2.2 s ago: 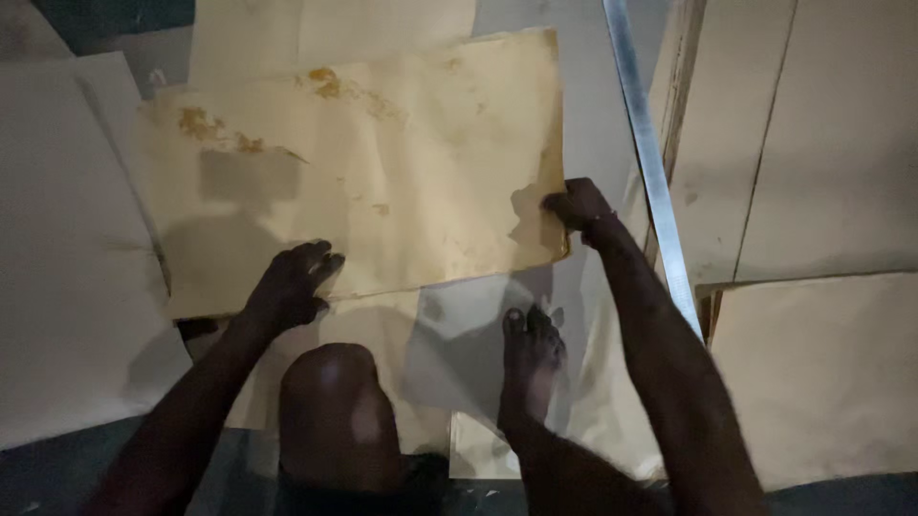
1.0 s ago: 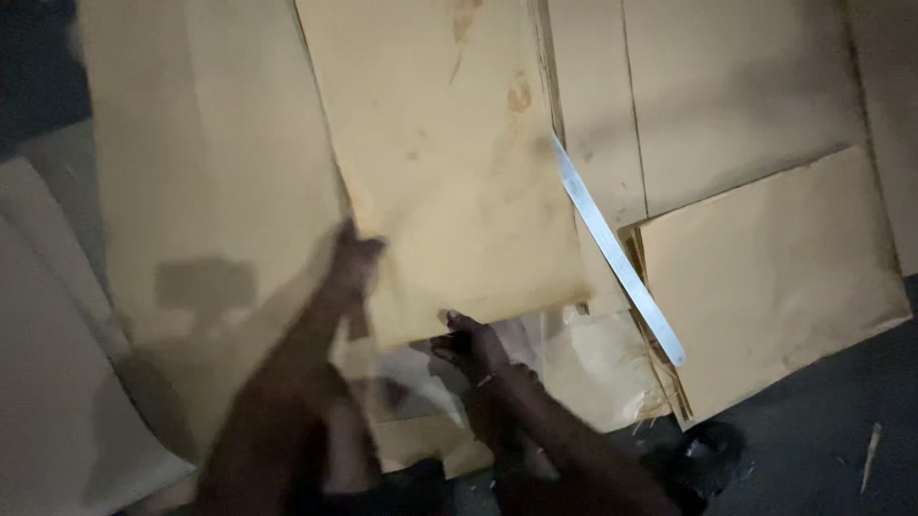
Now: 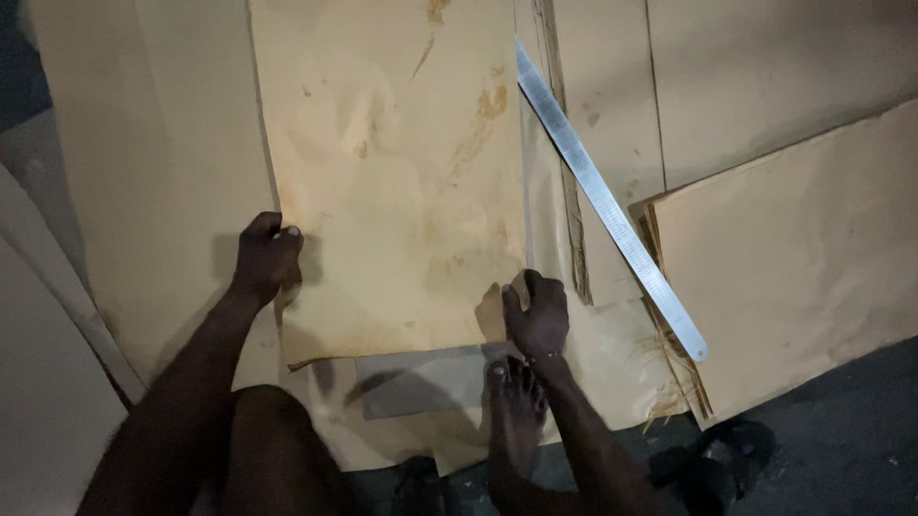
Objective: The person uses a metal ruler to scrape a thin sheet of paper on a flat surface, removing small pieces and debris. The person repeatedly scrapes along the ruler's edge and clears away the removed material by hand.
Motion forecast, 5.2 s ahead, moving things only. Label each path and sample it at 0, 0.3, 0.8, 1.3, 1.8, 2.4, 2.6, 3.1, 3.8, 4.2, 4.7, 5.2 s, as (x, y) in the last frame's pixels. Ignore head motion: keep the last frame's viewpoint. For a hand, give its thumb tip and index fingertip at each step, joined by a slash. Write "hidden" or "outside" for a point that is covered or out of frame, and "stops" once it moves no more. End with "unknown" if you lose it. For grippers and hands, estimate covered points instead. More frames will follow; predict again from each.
stained tan paper stack: (394, 151) (392, 152) (401, 170) (399, 173) (404, 173) (411, 177) (414, 176) (389, 162) (429, 172) (469, 191) (512, 207) (567, 214)
long metal ruler: (574, 151) (574, 151) (574, 151) (574, 151) (574, 151) (574, 151) (574, 151) (586, 154) (649, 138) (539, 188) (594, 216) (657, 229)
left hand: (294, 233)/(291, 235) (288, 232)/(289, 233) (299, 241)/(299, 239) (299, 241)/(302, 240) (307, 245)/(306, 231) (312, 248)/(312, 228) (313, 252)/(308, 233) (299, 245)/(293, 225) (354, 256)/(352, 252) (408, 270)/(404, 255) (453, 278)/(449, 261) (500, 230)/(468, 215)
right hand: (505, 289)/(525, 272) (511, 281)/(529, 264) (548, 279)/(545, 269) (524, 282)/(533, 273) (525, 304)/(561, 264) (530, 311)/(540, 281) (534, 301)/(543, 278) (632, 275)/(642, 240) (684, 248)/(696, 214) (576, 315)/(590, 302) (612, 339)/(618, 317) (677, 347)/(685, 325)

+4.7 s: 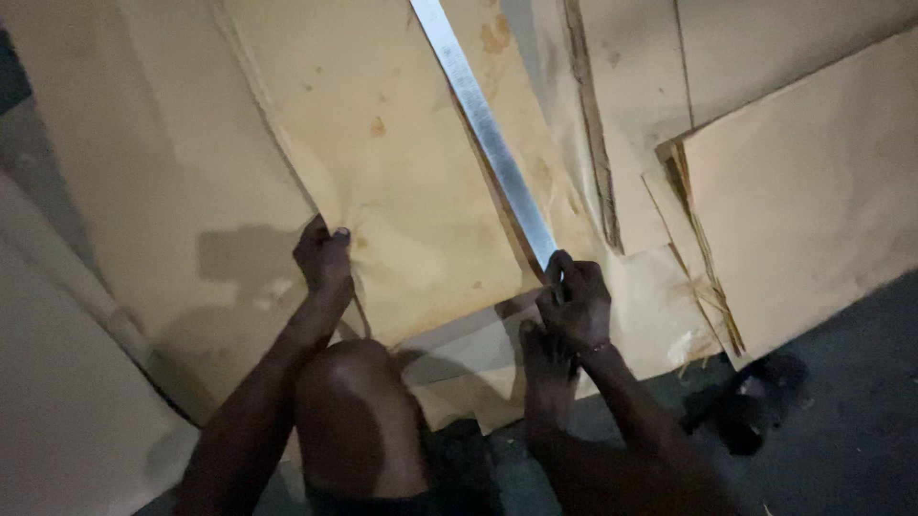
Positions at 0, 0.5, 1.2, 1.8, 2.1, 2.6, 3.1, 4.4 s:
stained tan paper stack: (413, 132) (481, 132) (384, 28) (364, 18) (368, 26) (373, 79) (354, 60) (354, 60)
long metal ruler: (473, 107) (578, 128) outside outside outside (586, 57) (568, 37) (473, 76)
left hand: (345, 233)/(340, 211) (393, 161)/(339, 142) (264, 30)/(229, 20) (246, 31)/(209, 3) (250, 43)/(225, 24) outside (353, 64)/(335, 5) outside
right hand: (549, 291)/(553, 261) (634, 292)/(642, 262) outside outside outside (627, 289)/(667, 247) (615, 280)/(639, 224) (563, 322)/(585, 281)

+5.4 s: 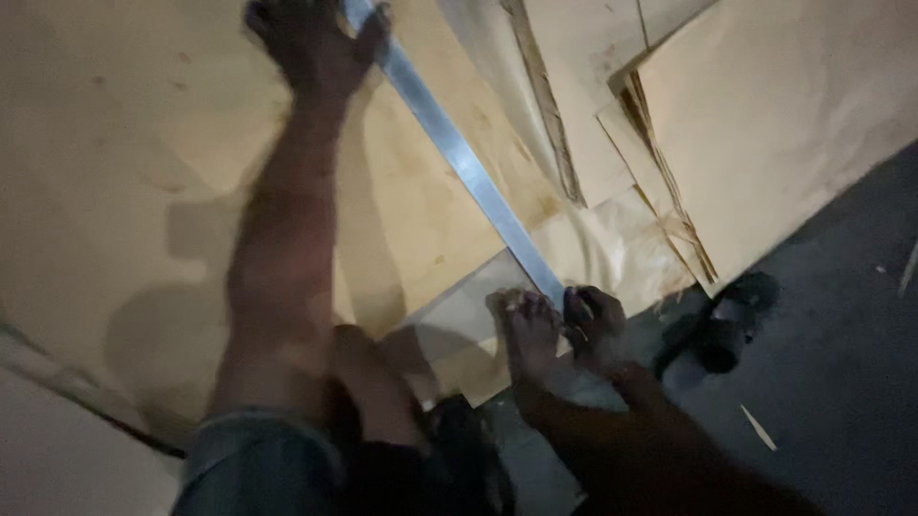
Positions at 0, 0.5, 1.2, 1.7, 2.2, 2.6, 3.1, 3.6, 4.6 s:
stained tan paper stack: (359, 129) (359, 129) (359, 129) (359, 129) (209, 41) (213, 46) (217, 26) (198, 15) (198, 15)
long metal ruler: (426, 112) (376, 49) (381, 57) (341, 8) outside outside outside outside outside
right hand: (565, 325)/(567, 290) (557, 322)/(559, 296) (501, 278)/(510, 266) (436, 82)/(462, 12) (365, 12)/outside outside outside outside outside

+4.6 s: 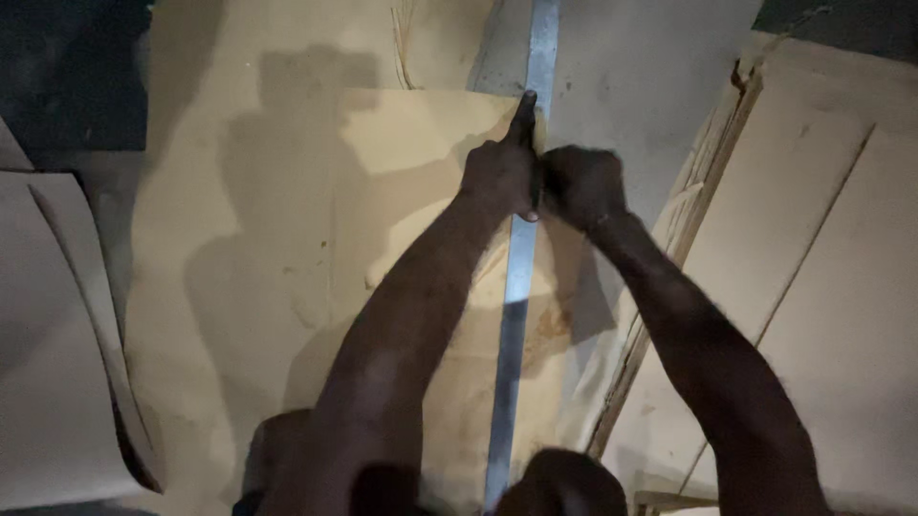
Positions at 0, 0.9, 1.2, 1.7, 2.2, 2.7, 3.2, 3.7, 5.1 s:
long metal ruler: (522, 251) (516, 241) (511, 245) (511, 260) (509, 267) (508, 277) (500, 367) (501, 340) hidden
narrow stained tan paper strip: hidden (543, 332) (589, 283) (573, 281) (579, 283) (563, 307) (567, 423) (561, 399) (480, 452)
left hand: (518, 196)/(536, 110) (506, 208)/(531, 129) (509, 242)/(534, 161) (502, 304)/(516, 246) (504, 304)/(527, 226) (499, 304)/(527, 228) (499, 277)/(531, 229) (510, 332)/(531, 248) unknown
right hand: (537, 183)/(552, 175) (493, 345)/(494, 331) (556, 273)/(570, 267) (538, 289)/(559, 251) (547, 311)/(584, 269) (522, 327)/(536, 328) (548, 356)/(545, 338) (530, 381)/(548, 381) outside

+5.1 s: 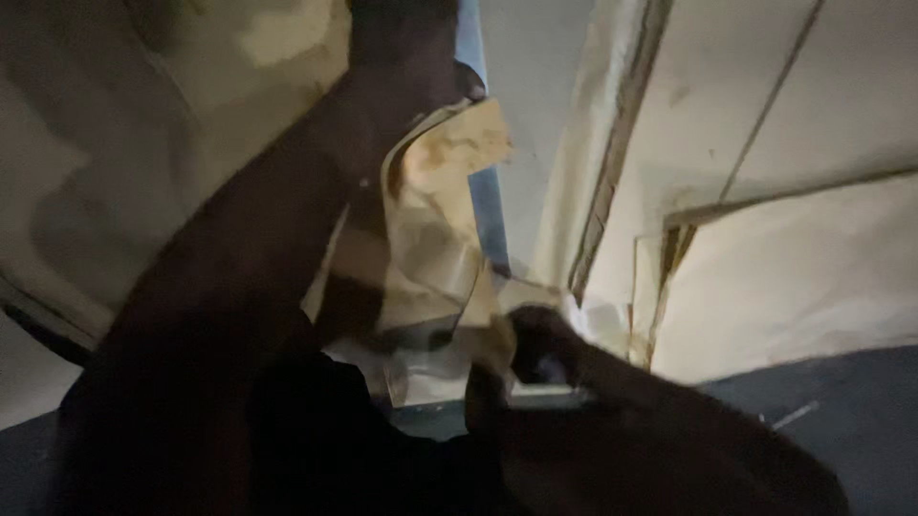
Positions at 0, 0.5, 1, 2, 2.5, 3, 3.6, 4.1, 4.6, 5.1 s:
long metal ruler: hidden hidden (488, 100) outside outside outside (492, 31) (434, 64) (431, 106) (441, 114)
narrow stained tan paper strip: (445, 215) (522, 238) outside (809, 193) (715, 107) (671, 190) stops
right hand: (499, 348)/(518, 335) (522, 300)/(530, 288) (525, 417)/(507, 385) (619, 240)/(639, 214) (614, 228)/(640, 208) (586, 182)/(610, 164) (519, 309)/(526, 301) (500, 322)/(501, 322) (481, 354)/(502, 336) (486, 352)/(499, 334)

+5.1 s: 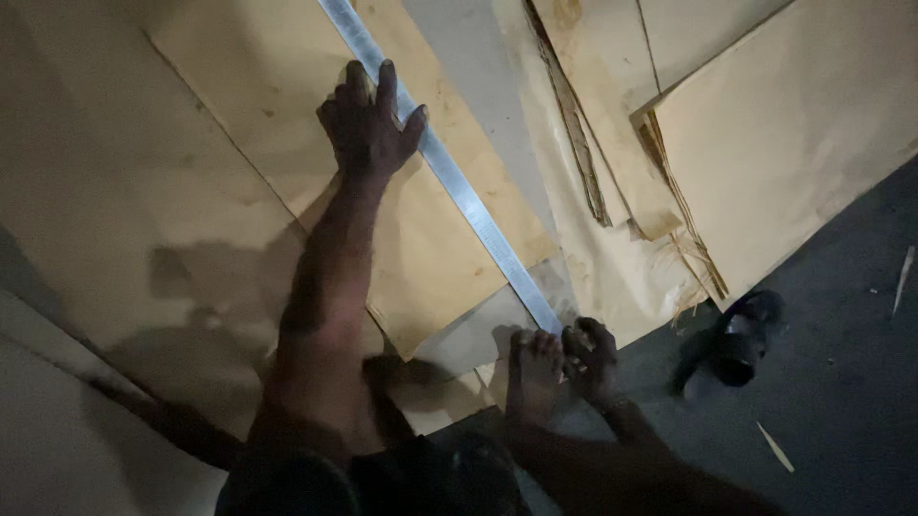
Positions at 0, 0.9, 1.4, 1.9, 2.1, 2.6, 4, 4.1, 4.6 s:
long metal ruler: (426, 140) (401, 117) (410, 133) (410, 133) (403, 124) (390, 104) (360, 85) (356, 78) (352, 67)
left hand: (421, 112)/(385, 63) (417, 120)/(379, 71) (420, 122)/(380, 72) (423, 131)/(384, 83) (423, 129)/(383, 79) (419, 132)/(382, 85) (298, 17)/outside (300, 16)/outside (306, 22)/outside
right hand: (563, 355)/(565, 327) (564, 359)/(581, 330) (580, 357)/(583, 341) (573, 355)/(580, 337) (569, 349)/(575, 332) (563, 319)/(569, 300) outside outside outside

